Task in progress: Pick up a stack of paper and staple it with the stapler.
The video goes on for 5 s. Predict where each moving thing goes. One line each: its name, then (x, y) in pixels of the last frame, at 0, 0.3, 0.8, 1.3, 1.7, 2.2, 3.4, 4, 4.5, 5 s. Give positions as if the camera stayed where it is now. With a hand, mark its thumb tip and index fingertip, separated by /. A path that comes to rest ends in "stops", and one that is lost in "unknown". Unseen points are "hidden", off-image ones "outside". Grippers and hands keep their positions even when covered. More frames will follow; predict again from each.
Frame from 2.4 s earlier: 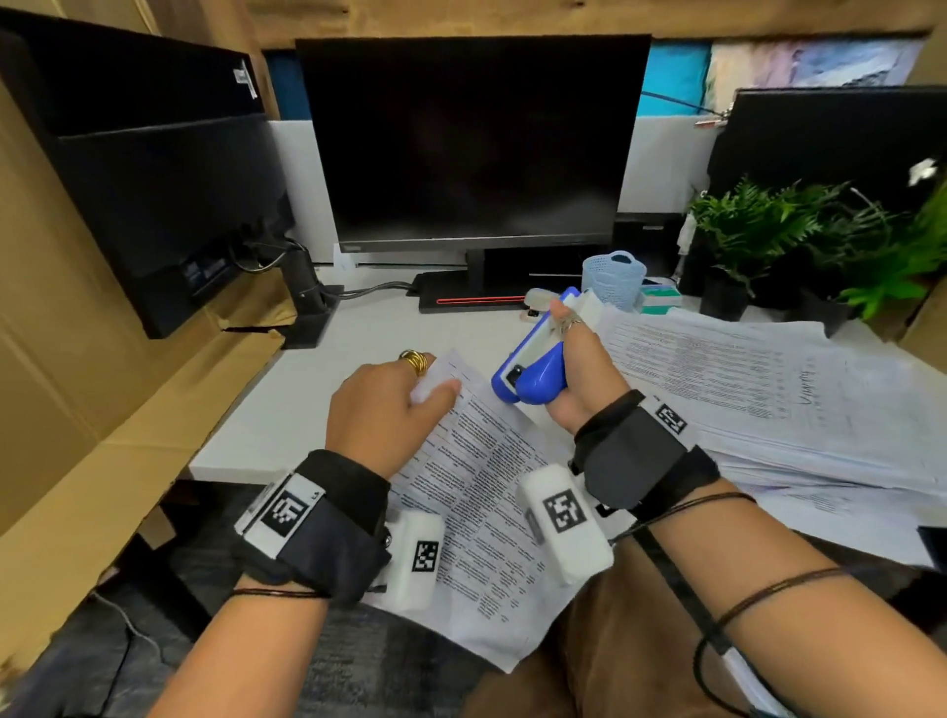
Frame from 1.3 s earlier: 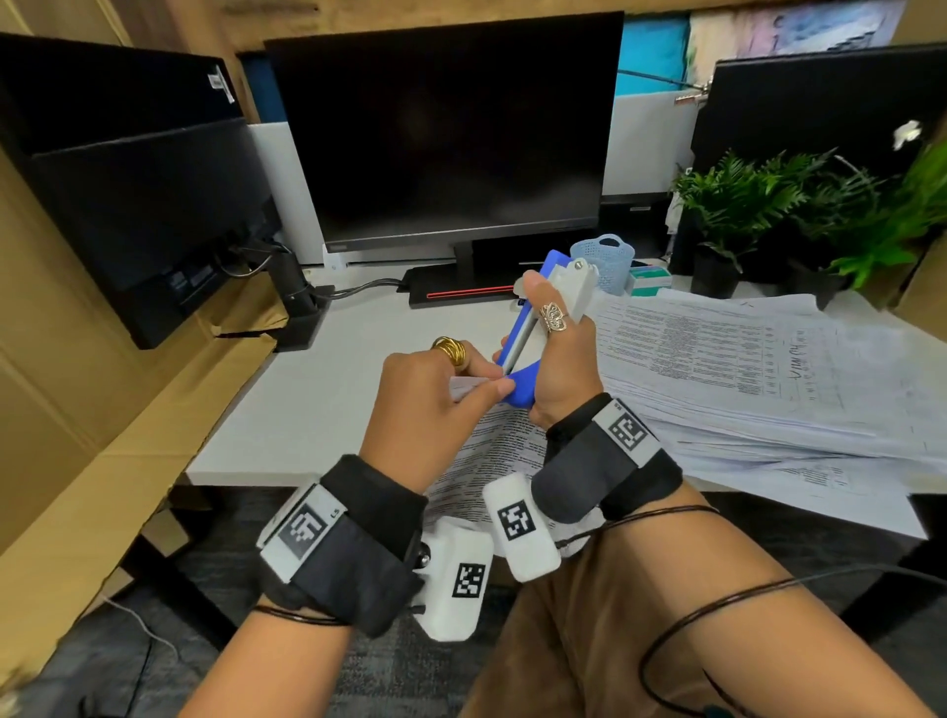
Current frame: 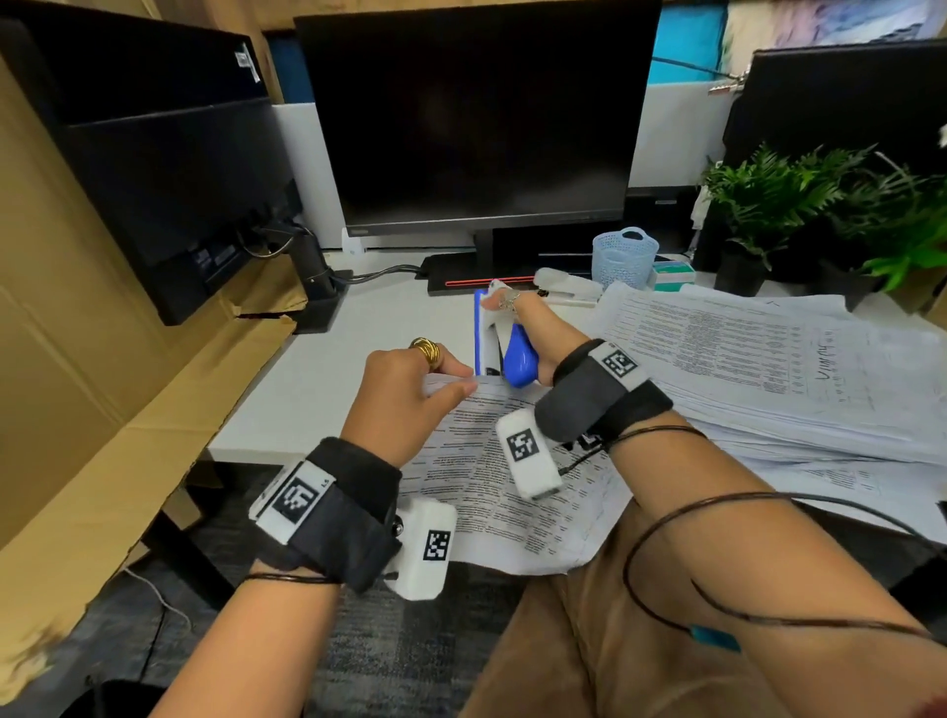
blue and white stapler: (503, 338) (495, 343) (522, 334) (531, 328) (524, 332) (523, 332) (509, 348) (506, 357) (507, 381) (514, 375)
set of printed sheets: (496, 477) (475, 478) (472, 468) (466, 471) (467, 460) (467, 467) (478, 494) (478, 508) (468, 510) (486, 442)
left hand: (473, 374)/(468, 373) (453, 378)/(452, 370) (441, 375)/(445, 366) (436, 373)/(440, 366) (440, 367)/(446, 360) (455, 369)/(463, 361) (514, 419)/(480, 397) (443, 425)/(439, 406) (423, 427)/(428, 405) (426, 359)/(417, 358)
right hand: (466, 306)/(479, 317) (476, 320)/(469, 329) (513, 288)/(506, 315) (538, 275)/(524, 282) (534, 283)/(521, 295) (511, 279)/(510, 313) (493, 307)/(500, 333) (480, 316)/(508, 326) (480, 355)/(510, 345) (521, 367)/(506, 367)

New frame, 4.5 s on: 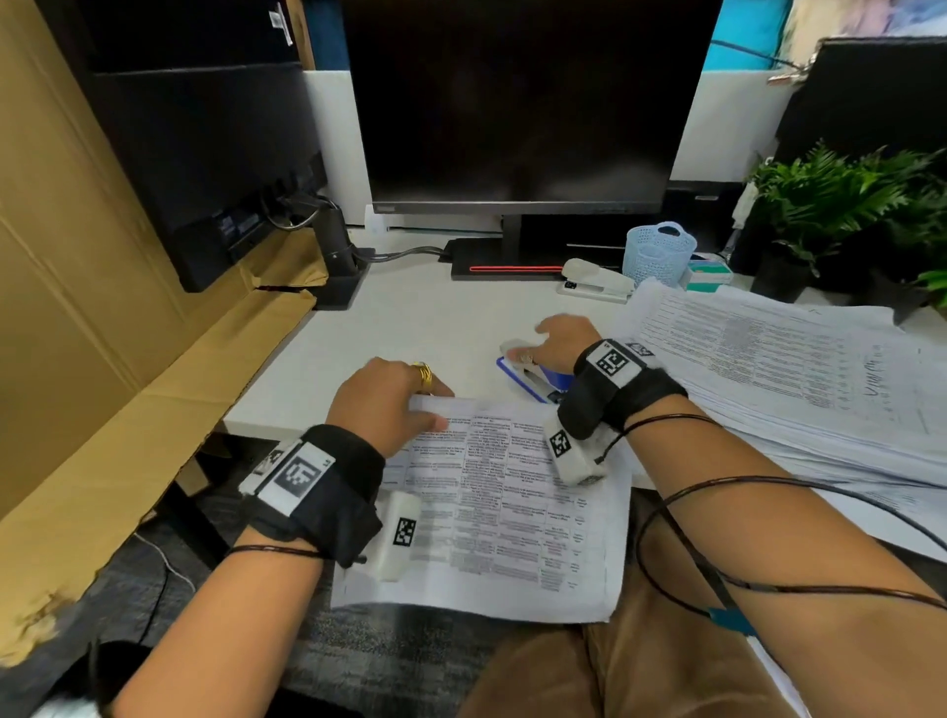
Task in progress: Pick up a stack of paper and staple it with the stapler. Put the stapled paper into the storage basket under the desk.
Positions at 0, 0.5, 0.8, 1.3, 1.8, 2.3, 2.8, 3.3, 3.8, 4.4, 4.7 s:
set of printed sheets: (488, 506) (518, 439) (576, 449) (614, 452) (777, 477) outside (888, 611) (822, 672) (797, 691) (779, 679) (826, 717)
left hand: (447, 417)/(452, 395) (459, 347)/(449, 346) (483, 363)/(483, 371) (521, 366)/(526, 368) (673, 374)/(671, 369) outside (869, 461)/(843, 422) (863, 459)/(840, 422) stops
right hand: (507, 346)/(538, 338) (560, 363)/(543, 362) (628, 373)/(609, 374) (679, 385)/(655, 380) (856, 432)/(898, 374) outside outside (907, 658)/(893, 661) (880, 709)/(866, 689) outside/(842, 676) outside/(880, 697)

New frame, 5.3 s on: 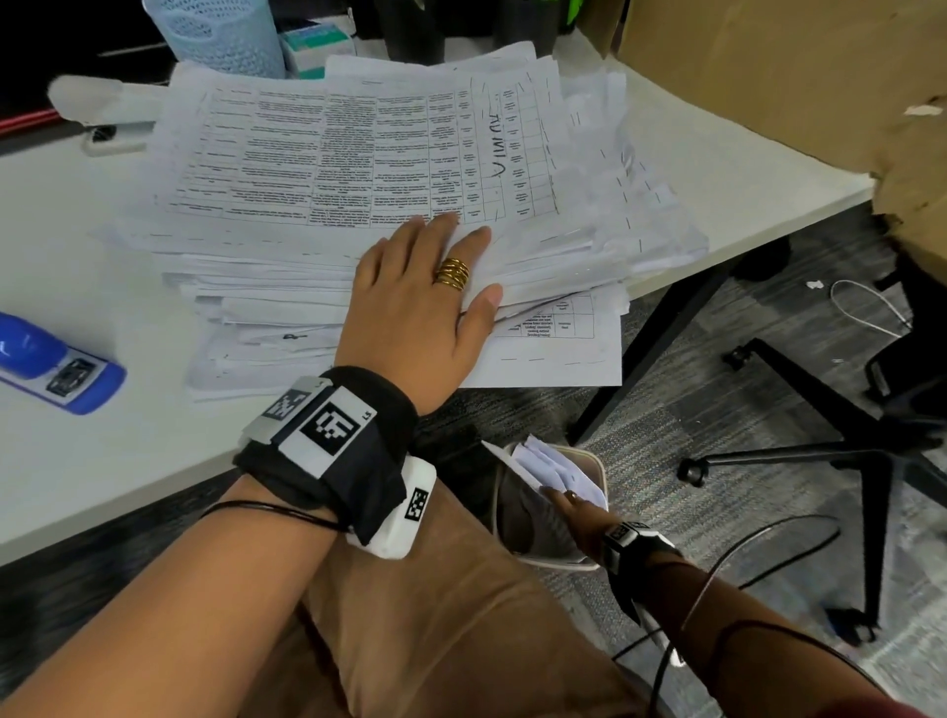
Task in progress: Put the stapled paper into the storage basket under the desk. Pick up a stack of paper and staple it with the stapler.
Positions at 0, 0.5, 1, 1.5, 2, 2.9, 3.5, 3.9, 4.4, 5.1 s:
blue and white stapler: (47, 361) (47, 361) (47, 361) (47, 361) (35, 359) (12, 355) outside outside outside outside
set of printed sheets: (524, 489) (542, 516) (543, 585) (543, 585) hidden hidden hidden hidden hidden hidden
set of printed sheets with handwritten word: (352, 157) (352, 157) (301, 195) (316, 223) (139, 135) outside outside outside (17, 626) outside
left hand: (488, 282)/(475, 230) (498, 290)/(465, 225) (420, 339)/(436, 253) (388, 354)/(381, 282) outside outside outside outside outside outside
right hand: (541, 529)/(549, 499) (545, 466)/(548, 431) (563, 312)/(584, 353) (494, 242)/(511, 203) (424, 197)/(412, 180) outside/(56, 337) outside outside outside unknown

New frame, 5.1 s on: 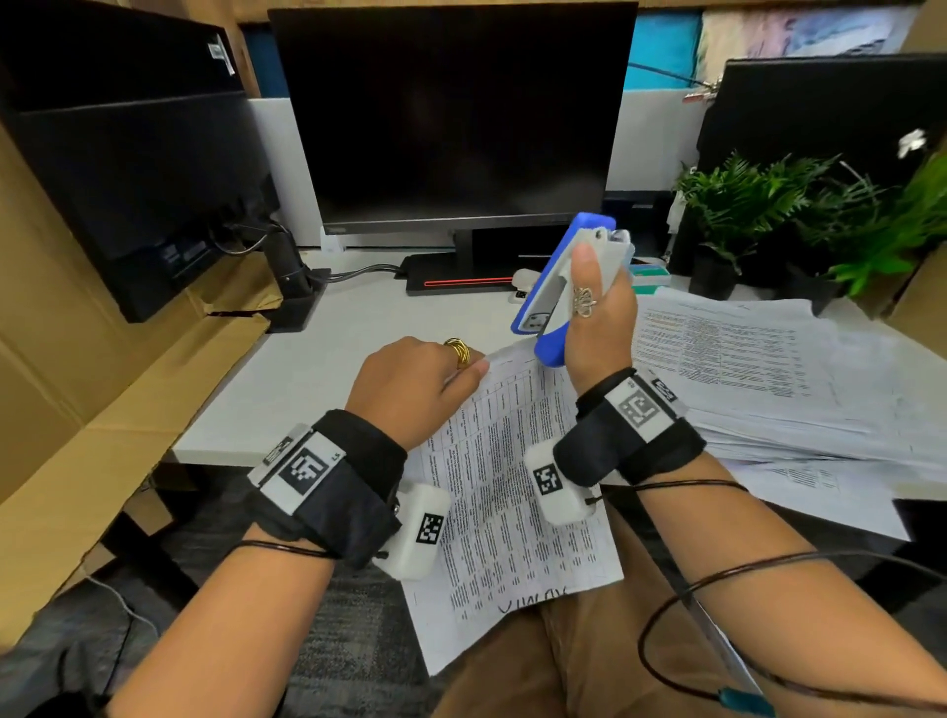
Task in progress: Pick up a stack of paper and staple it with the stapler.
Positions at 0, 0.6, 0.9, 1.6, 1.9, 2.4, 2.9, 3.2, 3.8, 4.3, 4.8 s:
blue and white stapler: (565, 287) (550, 301) (549, 301) (526, 311) (529, 311) (556, 303) (548, 295) (552, 298) (542, 375) (528, 391) (528, 391)
set of printed sheets with handwritten word: (503, 496) (493, 504) (492, 499) (487, 521) (486, 505) (485, 503) (490, 495) (484, 504) (454, 489) (440, 451) (447, 429)
left hand: (485, 358)/(451, 390) (488, 364)/(469, 379) (477, 357)/(435, 396) (487, 369)/(443, 402) (472, 366)/(432, 399) (451, 365)/(411, 412) (449, 366)/(426, 409) (452, 372)/(433, 406) (412, 375)/(395, 402) (386, 355)/(385, 355) (396, 343)/(403, 327)
right hand: (578, 240)/(570, 266) (556, 251)/(558, 275) (555, 245)/(549, 273) (539, 263)/(539, 300) (544, 244)/(544, 283) (583, 235)/(554, 259) (581, 240)/(565, 269) (568, 247)/(565, 279) (507, 348)/(514, 360) (489, 317)/(477, 320) (500, 336)/(476, 326)

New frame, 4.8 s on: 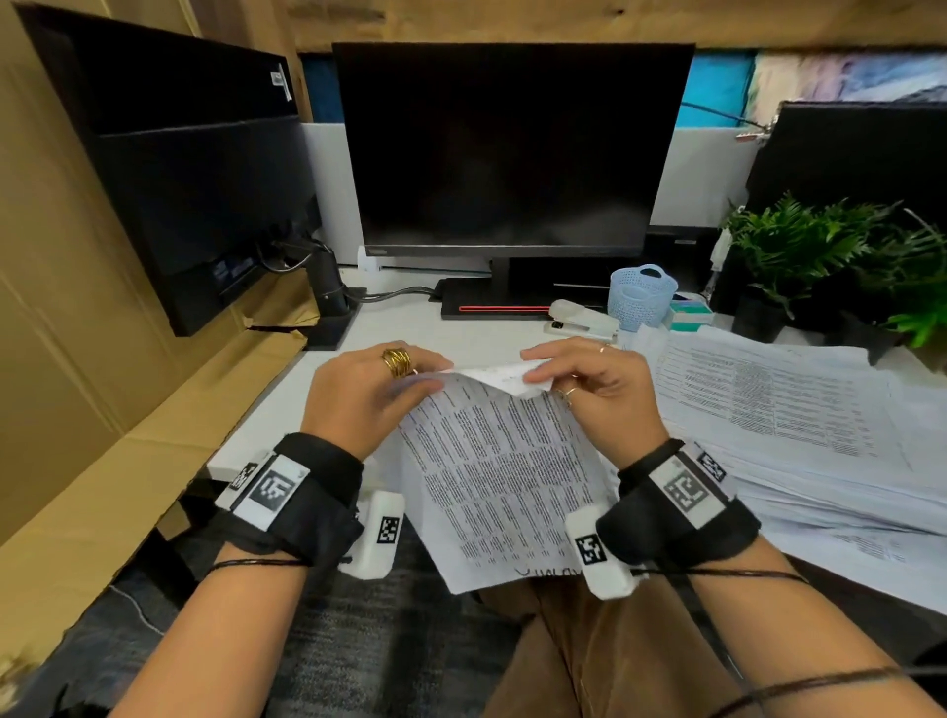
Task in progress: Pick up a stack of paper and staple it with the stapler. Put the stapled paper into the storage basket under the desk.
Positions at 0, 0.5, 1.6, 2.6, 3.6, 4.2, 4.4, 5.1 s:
set of printed sheets with handwritten word: (496, 474) (511, 460) (911, 608) outside outside hidden hidden hidden
set of printed sheets: (762, 397) (762, 397) (762, 397) (762, 397) (737, 428) (694, 337) (571, 390) (486, 531)
left hand: (445, 379)/(451, 362) (458, 376)/(461, 371) (880, 493)/(838, 428) (877, 503)/(855, 450) (761, 513)/(776, 506) (732, 411)/(721, 363) (682, 410)/(708, 292) (473, 383)/(441, 379)
right hand: (550, 376)/(527, 366) (589, 380)/(560, 368) outside outside outside (869, 417)/(919, 348) (735, 364)/(732, 337) (524, 415)/(552, 416)

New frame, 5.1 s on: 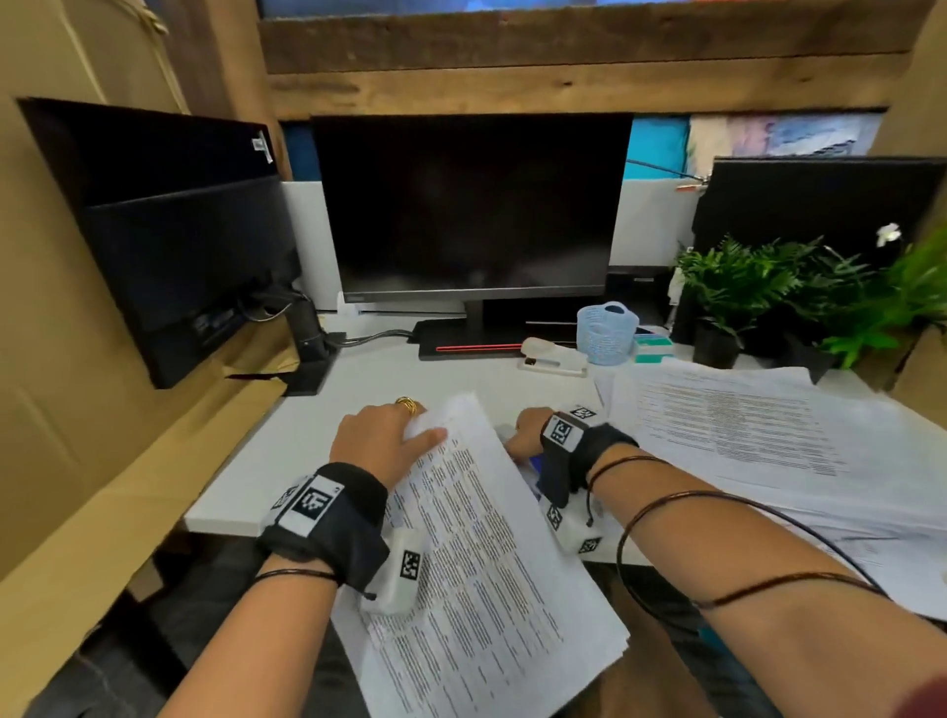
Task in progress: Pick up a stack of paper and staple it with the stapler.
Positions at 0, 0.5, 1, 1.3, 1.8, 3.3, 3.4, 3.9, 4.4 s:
blue and white stapler: (530, 459) (541, 419) (580, 398) (604, 393) (613, 400) hidden hidden hidden hidden
set of printed sheets: (466, 570) (452, 586) (497, 537) (509, 536) (510, 512) (467, 535) (463, 521) (484, 520) (528, 543)
left hand: (446, 423)/(415, 420) (444, 432)/(435, 422) (496, 408)/(478, 405) (534, 418)/(518, 416) (533, 423)/(476, 467) (419, 439)/(426, 434) (422, 430)/(426, 422) (439, 442)/(443, 441) (482, 444)/(476, 398)
right hand: (498, 451)/(526, 450) (523, 406)/(541, 397) (616, 346)/(590, 357) (609, 337)/(597, 358) (622, 342)/(602, 350) (470, 474)/(465, 444) (488, 464)/(472, 434) (535, 454)/(515, 440) (588, 453)/(584, 438)

